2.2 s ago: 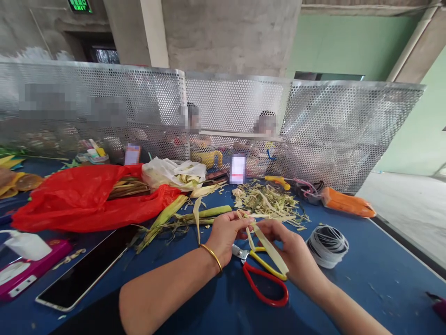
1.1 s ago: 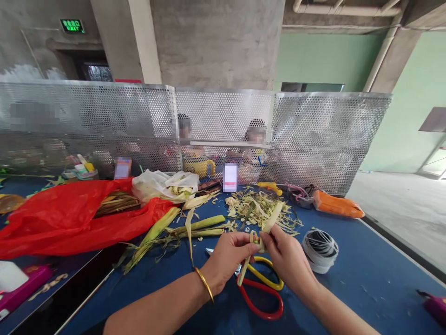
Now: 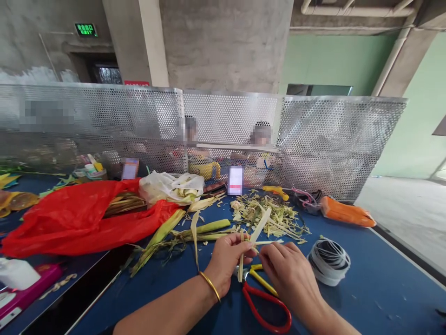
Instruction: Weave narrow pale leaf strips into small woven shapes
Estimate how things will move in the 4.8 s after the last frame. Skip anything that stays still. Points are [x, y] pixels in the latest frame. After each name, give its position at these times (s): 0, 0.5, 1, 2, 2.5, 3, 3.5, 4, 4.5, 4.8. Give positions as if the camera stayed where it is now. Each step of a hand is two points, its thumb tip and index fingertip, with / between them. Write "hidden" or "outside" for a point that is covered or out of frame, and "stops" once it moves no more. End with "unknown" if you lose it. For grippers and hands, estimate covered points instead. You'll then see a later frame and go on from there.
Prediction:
pale woven leaf strips: [249, 242] [258, 248] [256, 244] [255, 244] [258, 247] [264, 260] [270, 263] [267, 267] [253, 250] [255, 250]
left hand: [257, 242]/[253, 240] [265, 248]/[262, 248] [261, 241]/[255, 241] [258, 245]/[255, 243] [262, 251]/[261, 251] [271, 265]/[269, 272] [276, 270]/[276, 279] [281, 275]/[272, 286] [263, 251]/[261, 262] [265, 253]/[260, 261]
right hand: [262, 251]/[263, 261] [264, 239]/[262, 244] [261, 239]/[262, 255] [262, 246]/[271, 270] [264, 254]/[271, 273] [257, 249]/[267, 257] [280, 226]/[280, 237] [278, 229]/[278, 237] [267, 255]/[272, 269] [271, 241]/[272, 252]

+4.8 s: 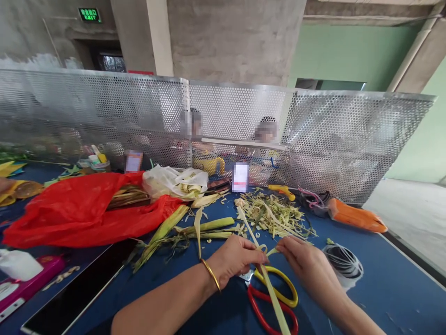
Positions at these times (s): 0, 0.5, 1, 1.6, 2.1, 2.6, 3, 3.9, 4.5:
pale woven leaf strips: [262, 254] [260, 251] [263, 256] [257, 241] [255, 240] [266, 256] [272, 272] [264, 245] [266, 252]
left hand: [274, 260]/[267, 266] [271, 252]/[264, 262] [274, 258]/[268, 261] [266, 242]/[262, 242] [264, 238]/[259, 241] [276, 262]/[272, 271] [287, 274]/[277, 294] [266, 237]/[271, 248] [278, 255]/[273, 251]
right hand: [279, 245]/[279, 257] [257, 281]/[246, 273] [256, 297]/[252, 295] [273, 250]/[275, 263] [269, 252]/[273, 275] [277, 243]/[281, 258] [278, 250]/[273, 243] [283, 260]/[272, 257] [261, 294]/[255, 297]

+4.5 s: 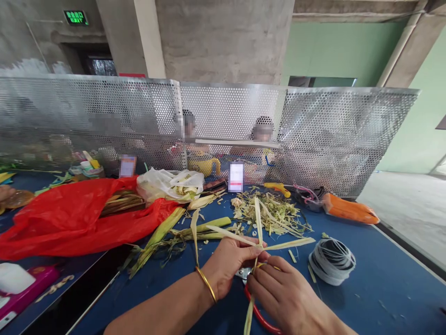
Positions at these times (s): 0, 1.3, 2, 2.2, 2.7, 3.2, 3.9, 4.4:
pale woven leaf strips: [261, 248] [259, 252] [259, 252] [257, 253] [256, 251] [263, 258] [254, 240] [255, 240]
left hand: [271, 251]/[268, 248] [264, 239]/[265, 257] [269, 248]/[262, 260] [270, 251]/[260, 259] [266, 243]/[258, 259] [274, 257]/[266, 267] [261, 241]/[258, 240] [260, 242]/[255, 237]
right hand: [256, 290]/[251, 294] [271, 241]/[270, 257] [270, 237]/[271, 257] [265, 258]/[274, 273] [271, 253]/[277, 269] [267, 241]/[268, 255] [246, 267]/[255, 285] [262, 245]/[260, 254]

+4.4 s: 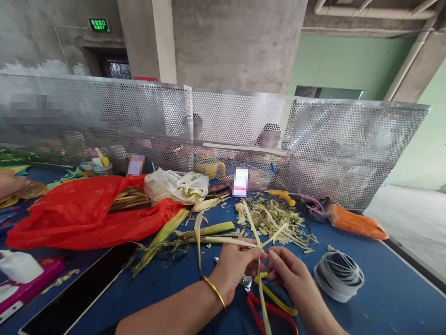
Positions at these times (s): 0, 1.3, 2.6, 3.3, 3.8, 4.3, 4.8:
pale woven leaf strips: [260, 248] [266, 255] [262, 251] [266, 261] [267, 267] [270, 270] [263, 254]
left hand: [265, 250]/[260, 245] [273, 252]/[274, 254] [272, 255]/[271, 251] [276, 264]/[274, 267] [275, 265]/[272, 276] [272, 275]/[273, 293] [262, 255]/[271, 251]
right hand: [267, 253]/[265, 262] [271, 255]/[265, 264] [260, 294]/[248, 294] [272, 251]/[272, 256] [282, 244]/[291, 268] [278, 258]/[278, 266] [274, 269]/[269, 271]

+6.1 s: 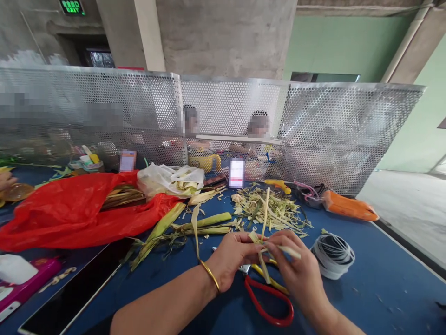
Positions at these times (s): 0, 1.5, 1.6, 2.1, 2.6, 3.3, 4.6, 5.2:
pale woven leaf strips: [260, 242] [265, 246] [265, 246] [254, 236] [257, 240] [259, 242] [271, 271] [271, 273]
left hand: [273, 246]/[269, 242] [275, 256]/[272, 254] [276, 258]/[270, 255] [261, 238]/[250, 232] [258, 243]/[252, 235] [262, 248]/[253, 242] [278, 285]/[275, 291] [281, 282]/[272, 295]
right hand: [271, 243]/[266, 250] [271, 242]/[275, 254] [270, 242]/[275, 254] [278, 242]/[268, 234] [285, 244]/[271, 249] [273, 236]/[279, 254] [269, 238]/[277, 250] [273, 232]/[274, 241]

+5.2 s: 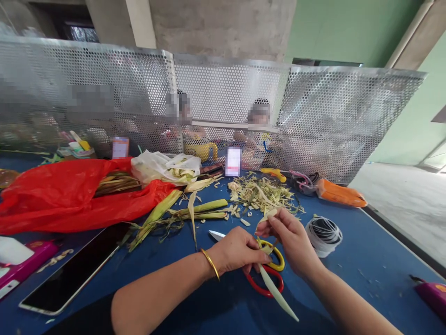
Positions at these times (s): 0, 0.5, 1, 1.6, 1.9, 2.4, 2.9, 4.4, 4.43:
pale woven leaf strips: [263, 251] [251, 241] [243, 230] [244, 234] [243, 236] [239, 231] [246, 239] [245, 233] [245, 233]
left hand: [273, 259]/[264, 271] [264, 239]/[258, 244] [253, 231]/[248, 240] [256, 230]/[251, 235] [255, 231]/[252, 231] [254, 233]/[248, 237] [254, 228]/[254, 245] [256, 239]/[251, 234] [256, 239]/[251, 234]
right hand: [267, 215]/[268, 223] [260, 231]/[260, 238] [241, 261]/[232, 253] [243, 271]/[240, 278] [241, 285]/[238, 291] [257, 237]/[258, 248] [256, 227]/[255, 241] [244, 266]/[247, 275] [244, 267]/[247, 276]

